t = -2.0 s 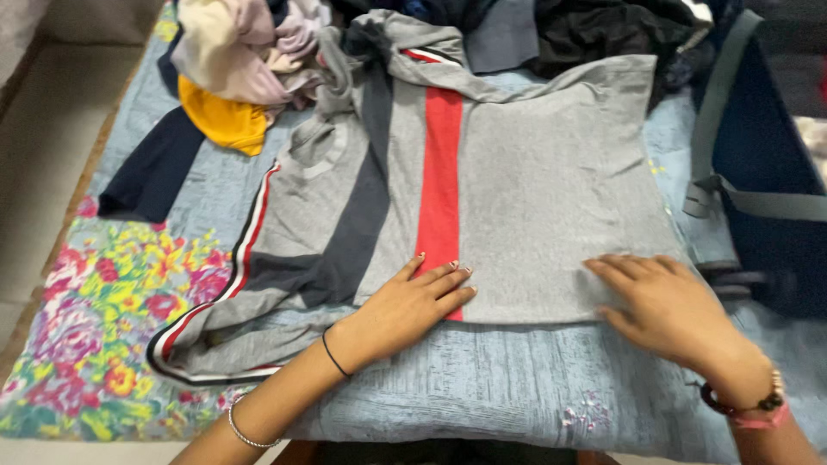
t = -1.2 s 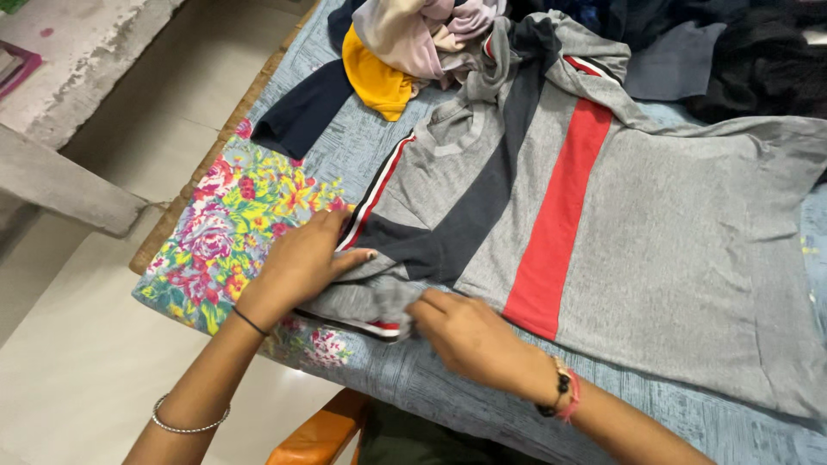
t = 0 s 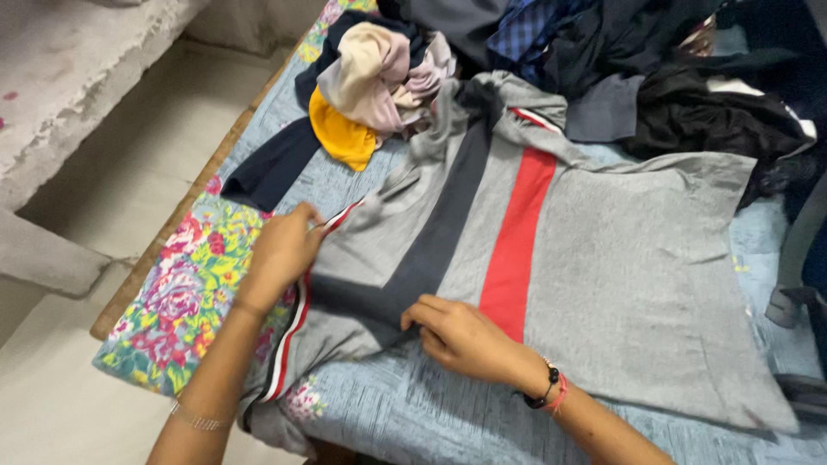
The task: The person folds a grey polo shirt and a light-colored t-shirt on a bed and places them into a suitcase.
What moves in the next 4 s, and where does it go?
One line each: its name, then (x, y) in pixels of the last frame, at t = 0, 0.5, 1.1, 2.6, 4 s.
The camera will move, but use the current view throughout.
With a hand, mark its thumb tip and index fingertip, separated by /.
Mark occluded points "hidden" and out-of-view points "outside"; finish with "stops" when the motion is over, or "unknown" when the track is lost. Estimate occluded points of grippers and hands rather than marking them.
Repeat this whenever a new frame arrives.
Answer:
left hand: (322, 231)/(312, 223) (356, 213)/(329, 201) (347, 190)/(319, 172) (365, 161)/(345, 172) (344, 188)/(336, 182)
right hand: (425, 337)/(408, 325) (420, 261)/(416, 249) (422, 284)/(420, 269) (419, 337)/(416, 326) (424, 100)/(420, 92)

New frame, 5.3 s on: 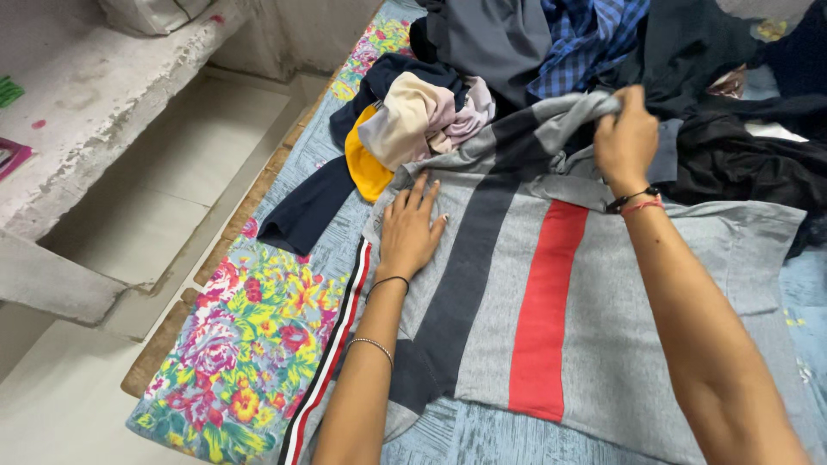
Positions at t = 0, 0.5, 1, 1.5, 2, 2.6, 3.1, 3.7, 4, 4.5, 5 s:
grey long-sleeve shirt with red and navy stripes: (579, 313) (579, 321) (571, 316) (566, 313) (568, 314) (557, 330) (555, 342) (558, 349) (553, 353) stops
left hand: (445, 220)/(436, 183) (442, 222)/(429, 180) (414, 195)/(421, 174) (426, 200)/(419, 196) (421, 206)/(411, 182) (414, 242)/(396, 230) (359, 289)/(334, 283) (442, 406)/(439, 377) (430, 394)/(429, 389) (468, 370)/(461, 371) (620, 315)/(613, 299)
right hand: (611, 108)/(618, 97) (567, 142)/(559, 129) (469, 426)/(441, 353) (505, 414)/(489, 380) (439, 407)/(435, 351) (381, 425)/(361, 413) outside/(315, 458) (500, 401)/(493, 386) (593, 380)/(584, 367) (745, 431)/(733, 420) (777, 434)/(783, 408)

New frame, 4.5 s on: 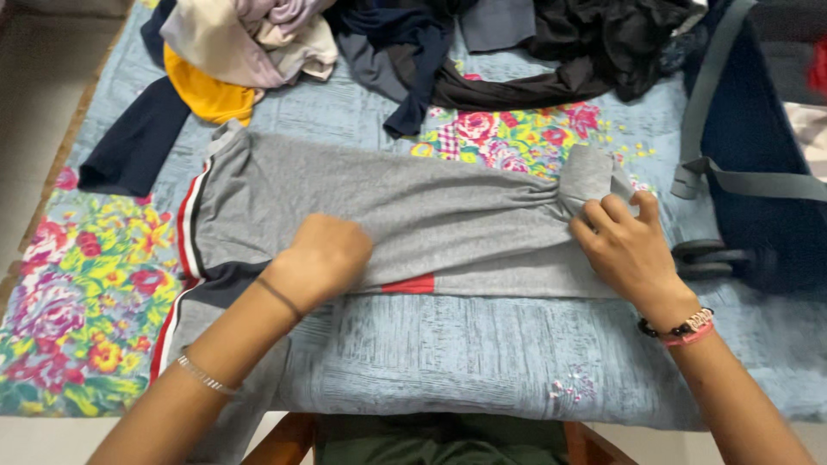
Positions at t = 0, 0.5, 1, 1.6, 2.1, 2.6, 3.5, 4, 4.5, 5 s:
grey long-sleeve shirt with red and navy stripes: (433, 226) (432, 227) (414, 211) (405, 213) (419, 211) (418, 220) (418, 220) (418, 220) (429, 212) (423, 212)
left hand: (354, 258)/(349, 261) (488, 171)/(480, 158) (560, 151)/(570, 146) (595, 169)/(608, 158) (631, 162)/(662, 147) (538, 211)/(541, 173) (325, 168)/(318, 131) (239, 169)/(247, 144) (251, 218)/(270, 240) (244, 192)/(274, 229)
right hand: (588, 234)/(580, 229) (610, 227)/(613, 205) (605, 216)/(628, 203) (653, 245)/(656, 234) (647, 248)/(664, 238) (551, 212)/(556, 174) (398, 261)/(380, 214) (372, 263)/(356, 231) (297, 396)/(278, 390) (283, 397)/(267, 388)

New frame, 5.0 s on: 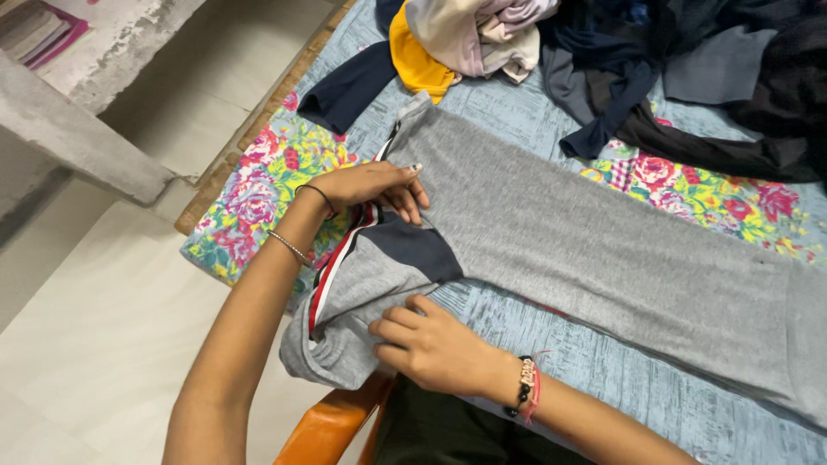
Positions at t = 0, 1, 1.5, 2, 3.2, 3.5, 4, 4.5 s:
grey long-sleeve shirt with red and navy stripes: (569, 245) (554, 255) (547, 259) (547, 263) (539, 259) (548, 256) (559, 253) (551, 245)
left hand: (415, 168)/(420, 209) (446, 184)/(437, 180) (446, 142)/(417, 143) (472, 271)/(493, 250) (440, 127)/(410, 139) (454, 131)/(441, 126) (424, 232)/(422, 213) (397, 253)/(417, 221)
right hand: (391, 367)/(382, 353) (774, 238)/(762, 233) (756, 292)/(760, 281) (779, 320)/(772, 312) (809, 299)/(826, 299) (786, 288)/(802, 273) (468, 345)/(463, 328) (350, 351)/(311, 346)

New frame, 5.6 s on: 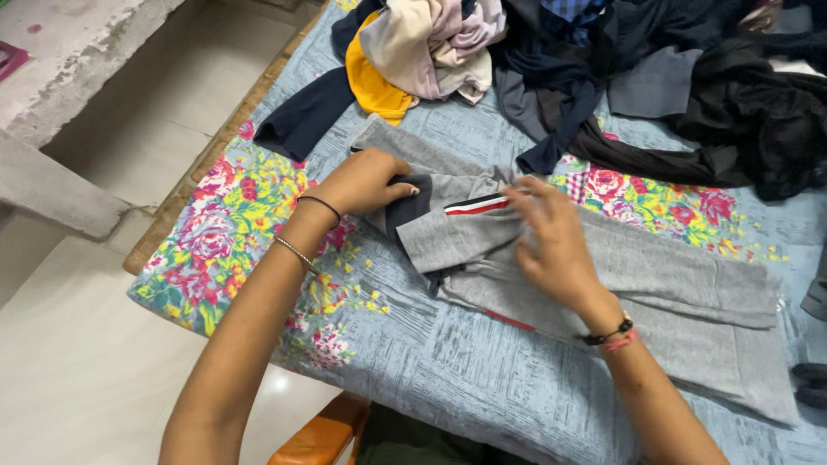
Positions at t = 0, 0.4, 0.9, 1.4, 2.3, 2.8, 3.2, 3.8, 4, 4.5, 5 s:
grey long-sleeve shirt with red and navy stripes: (536, 256) (539, 258) (531, 262) (535, 267) (530, 264) (528, 266) (525, 262) (565, 244) (574, 223) (574, 219) (584, 212)
left hand: (412, 194)/(398, 185) (430, 178)/(414, 176) (472, 189)/(462, 167) (577, 219)/(566, 208) (573, 217)/(557, 206) (554, 214)/(546, 199) (507, 184)/(489, 157) (495, 152)/(464, 144) (506, 132)/(474, 125) (454, 115)/(435, 101) (397, 115)/(365, 108)
right hand: (523, 240)/(509, 192) (639, 196)/(636, 178) (692, 290)/(701, 248) (717, 266)/(728, 256) (770, 282)/(776, 275) (772, 273)/(802, 271) (749, 269)/(783, 275) outside outside (789, 210)/(812, 201) (573, 193)/(589, 161)

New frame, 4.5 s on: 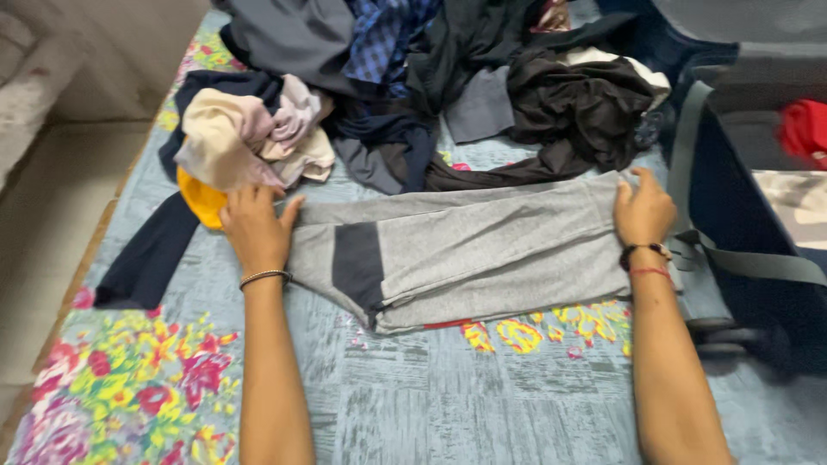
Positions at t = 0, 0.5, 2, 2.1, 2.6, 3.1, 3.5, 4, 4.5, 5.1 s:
grey long-sleeve shirt with red and navy stripes: (455, 256) (449, 257) (412, 272) (411, 272) (413, 272) (417, 273) (419, 272) (425, 268) (423, 268) (419, 271)
left hand: (301, 203)/(277, 197) (248, 219)/(211, 224) (227, 242)/(217, 215) (218, 246)/(202, 222) (393, 241)/(393, 236) (396, 248)/(398, 238) (401, 251)/(401, 236) (456, 272)/(459, 240) (457, 279)/(456, 236) (485, 237)/(459, 222)
right hand: (624, 184)/(638, 171) (430, 246)/(430, 213) (347, 360)/(327, 332) (357, 354)/(341, 323) (460, 296)/(451, 282) (473, 293)/(461, 290) (509, 271)/(496, 267) (531, 261)/(521, 254) (559, 232)/(561, 223) (594, 206)/(604, 208)

